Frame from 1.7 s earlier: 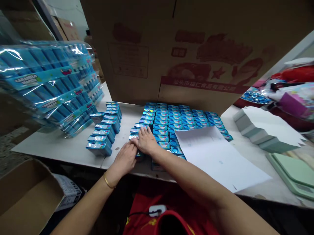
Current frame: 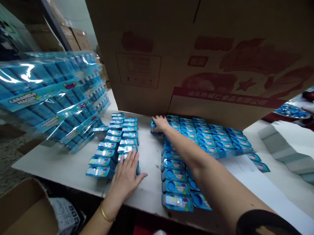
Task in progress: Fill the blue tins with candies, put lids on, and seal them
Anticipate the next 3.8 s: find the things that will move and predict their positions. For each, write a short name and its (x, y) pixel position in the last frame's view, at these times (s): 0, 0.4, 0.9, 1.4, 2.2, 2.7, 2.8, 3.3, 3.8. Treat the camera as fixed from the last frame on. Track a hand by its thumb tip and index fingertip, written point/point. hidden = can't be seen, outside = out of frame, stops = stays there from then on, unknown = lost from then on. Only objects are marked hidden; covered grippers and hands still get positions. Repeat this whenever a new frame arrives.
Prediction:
row of blue tins: (128, 155) (128, 169) (129, 172) stops
pair of blue tins: (156, 126) (146, 175) (152, 180) (152, 177) stops
white sticker sheet: (262, 186) (262, 186) (288, 234) (307, 232) outside outside outside outside outside
left hand: (145, 174)/(140, 154) (123, 174)/(122, 160) (176, 200)/(175, 181) (240, 213)/(238, 203) (244, 210)/(239, 197) (223, 186)/(219, 174) (214, 178)/(213, 167) (138, 179)/(144, 166) (132, 173)/(137, 162)
right hand: (155, 129)/(153, 118) (145, 187)/(139, 161) (274, 197)/(260, 176) (249, 168)/(246, 150) (252, 215)/(237, 195) (267, 223)/(250, 214) outside outside outside

